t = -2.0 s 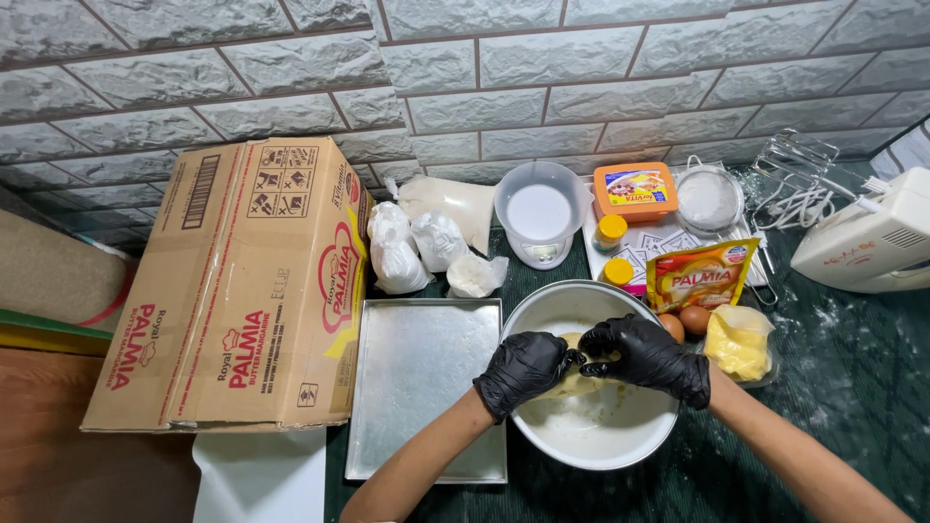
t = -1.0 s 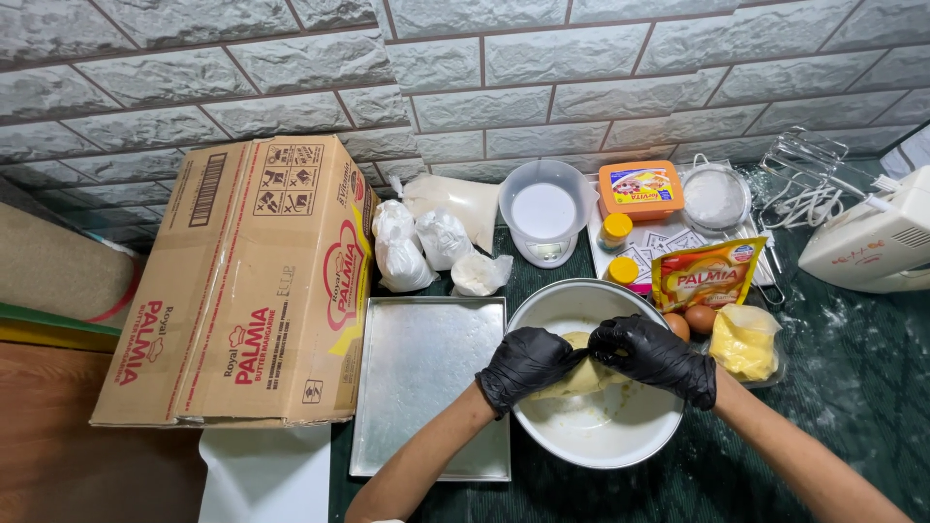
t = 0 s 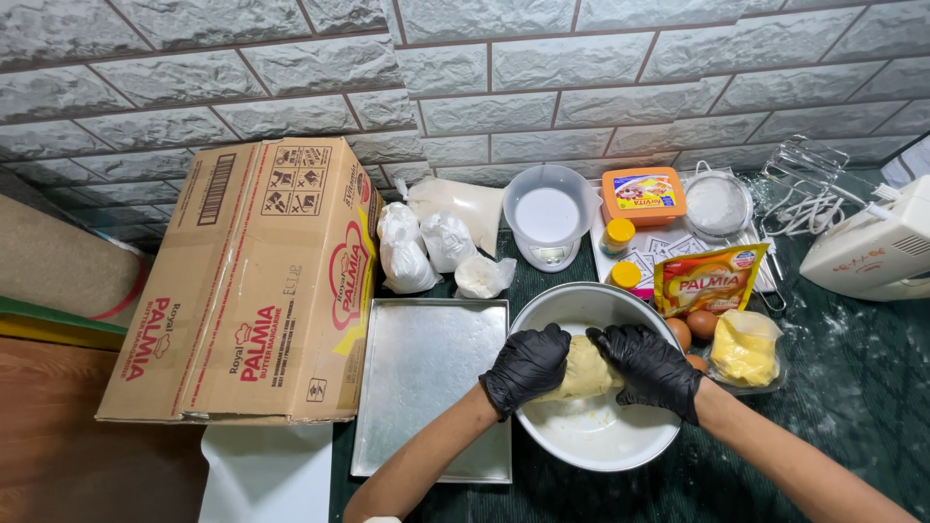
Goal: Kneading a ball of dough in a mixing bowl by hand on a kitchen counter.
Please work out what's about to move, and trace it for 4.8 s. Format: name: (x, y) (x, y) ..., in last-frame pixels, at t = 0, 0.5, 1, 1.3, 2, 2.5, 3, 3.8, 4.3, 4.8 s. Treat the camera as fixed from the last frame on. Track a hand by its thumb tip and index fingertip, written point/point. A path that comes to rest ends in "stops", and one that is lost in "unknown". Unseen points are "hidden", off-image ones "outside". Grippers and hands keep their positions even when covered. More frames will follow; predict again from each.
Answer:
left hand: (562, 355)/(559, 348) (570, 395)/(575, 338) (572, 377)/(581, 335) (573, 380)/(571, 328) (575, 384)/(572, 344) (570, 352)/(566, 342) (566, 355)/(568, 333) (576, 383)/(568, 336) (574, 401)/(563, 345) (572, 417)/(563, 329)
right hand: (607, 401)/(592, 337) (617, 399)/(596, 344) (613, 412)/(589, 348) (604, 397)/(589, 329) (600, 389)/(588, 338) (604, 378)/(597, 338) (603, 407)/(589, 335) (600, 375)/(585, 328) (601, 404)/(590, 351) (603, 407)/(589, 330)

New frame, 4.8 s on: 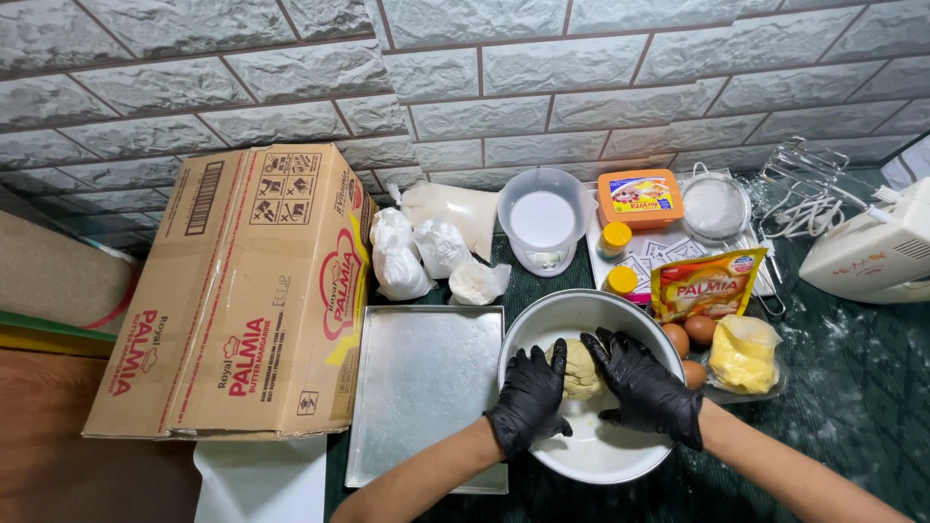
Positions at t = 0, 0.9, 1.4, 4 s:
ball of pale yellow dough: (577, 369) (580, 371) (587, 391) (583, 401)
left hand: (571, 428)/(560, 338) (584, 370)/(561, 338) (581, 414)/(566, 357) (553, 422)/(550, 374)
right hand: (601, 417)/(587, 339) (591, 396)/(583, 363) (602, 408)/(589, 381) (618, 421)/(599, 364)

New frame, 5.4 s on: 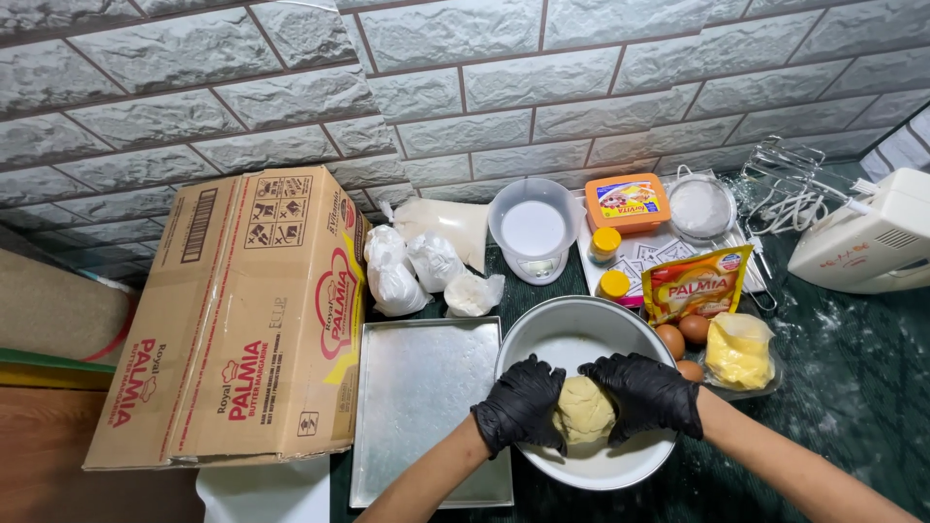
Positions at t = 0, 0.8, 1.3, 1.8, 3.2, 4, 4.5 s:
ball of pale yellow dough: (584, 410) (596, 403) (596, 403) (596, 403) (582, 409) (587, 391) (578, 372)
left hand: (565, 442)/(562, 369) (559, 406)/(566, 364) (566, 396)/(573, 377) (567, 386)/(576, 369) (555, 443)/(561, 376) (574, 412)/(567, 352) (568, 413)/(559, 338)
right hand: (608, 451)/(574, 382) (576, 345)/(571, 332) (565, 343)/(566, 334) (577, 347)/(578, 342) (595, 435)/(578, 380) (606, 414)/(591, 363) (593, 413)/(578, 344)

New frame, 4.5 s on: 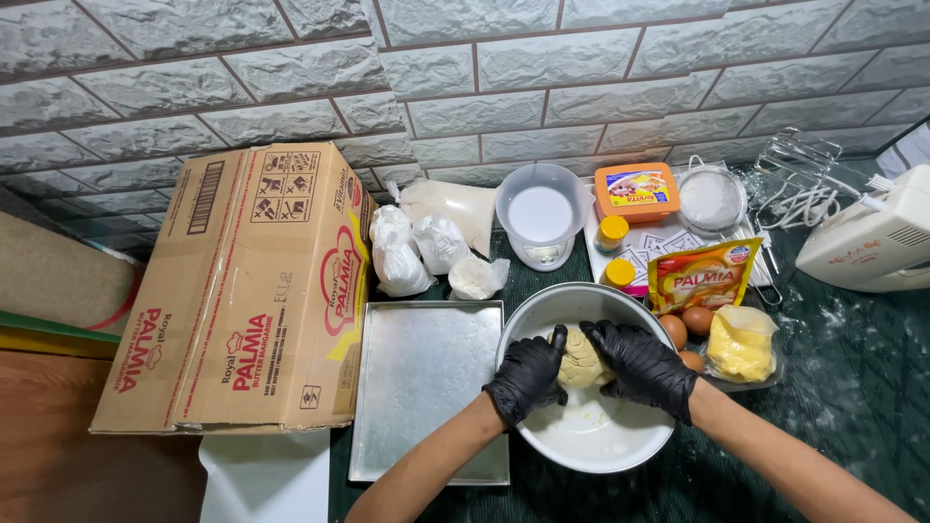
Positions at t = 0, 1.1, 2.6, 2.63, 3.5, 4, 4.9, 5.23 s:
ball of pale yellow dough: (580, 359) (584, 370) (579, 360) (580, 363) (578, 370) (580, 364) (584, 368) (585, 388)
left hand: (567, 398)/(562, 325) (571, 371)/(563, 337) (565, 388)/(563, 328) (566, 398)/(563, 331) (551, 379)/(552, 346) (556, 355)/(554, 333) (557, 394)/(549, 343) (564, 402)/(548, 371)

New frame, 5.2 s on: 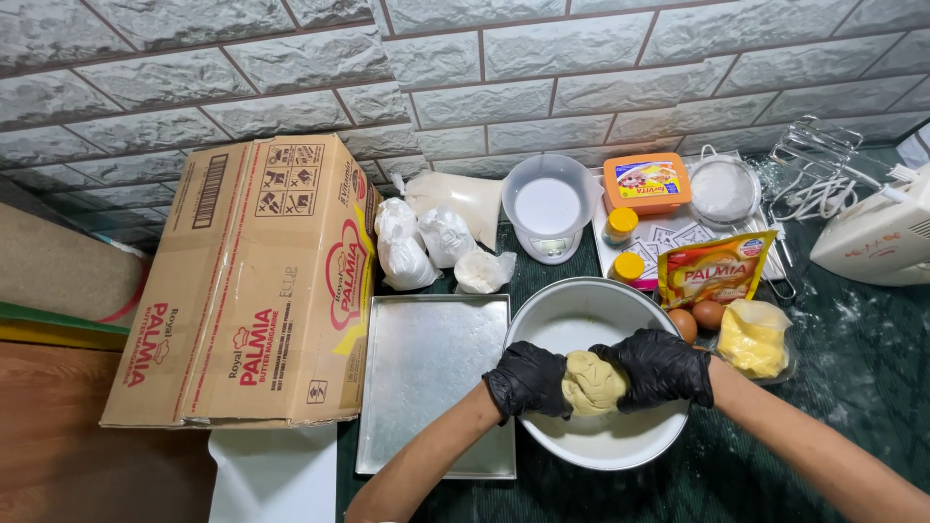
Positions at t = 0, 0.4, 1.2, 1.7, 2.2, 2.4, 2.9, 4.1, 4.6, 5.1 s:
ball of pale yellow dough: (591, 382) (589, 362) (586, 361) (589, 379) (586, 359) (588, 358) (591, 382) (586, 356) (588, 367) (594, 378)
left hand: (570, 396)/(554, 364) (569, 383)/(568, 321) (563, 376)/(570, 327) (569, 399)/(561, 356) (570, 383)/(565, 325) (564, 359)/(565, 327) (567, 387)/(569, 342) (564, 352)/(561, 320) (570, 381)/(564, 332) (572, 406)/(573, 343)
right hand: (608, 398)/(586, 331) (603, 411)/(587, 331) (606, 387)/(583, 337) (616, 407)/(576, 334) (604, 398)/(596, 335) (611, 393)/(586, 326) (611, 398)/(582, 354) (602, 388)/(587, 324) (610, 397)/(582, 331) (614, 398)/(590, 352)

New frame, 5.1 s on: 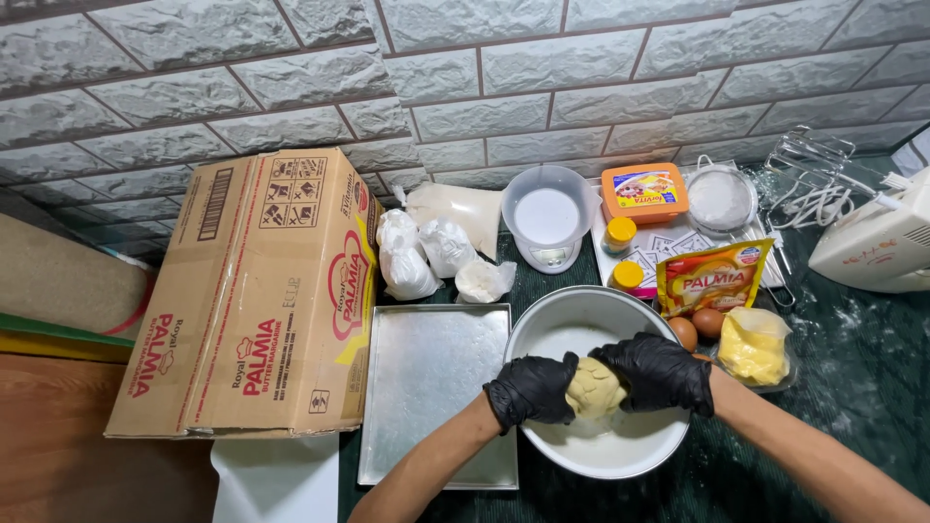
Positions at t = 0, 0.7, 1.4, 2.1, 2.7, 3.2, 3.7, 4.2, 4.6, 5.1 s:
ball of pale yellow dough: (594, 388) (590, 374) (587, 364) (591, 381) (589, 366) (587, 362) (585, 350) (591, 362) (586, 360) (591, 368)
left hand: (574, 416)/(574, 352) (577, 401)/(568, 334) (577, 387)/(571, 330) (561, 388)/(566, 354) (577, 390)/(568, 336) (583, 385)/(570, 338) (586, 377)/(571, 328) (583, 365)/(572, 325) (588, 387)/(569, 327) (594, 379)/(581, 338)
right hand: (615, 408)/(591, 362) (613, 399)/(598, 347) (608, 409)/(591, 350) (605, 409)/(596, 361) (603, 389)/(588, 334) (601, 383)/(592, 343) (597, 374)/(589, 325) (597, 364)/(592, 315) (597, 389)/(591, 333) (598, 376)/(588, 333)

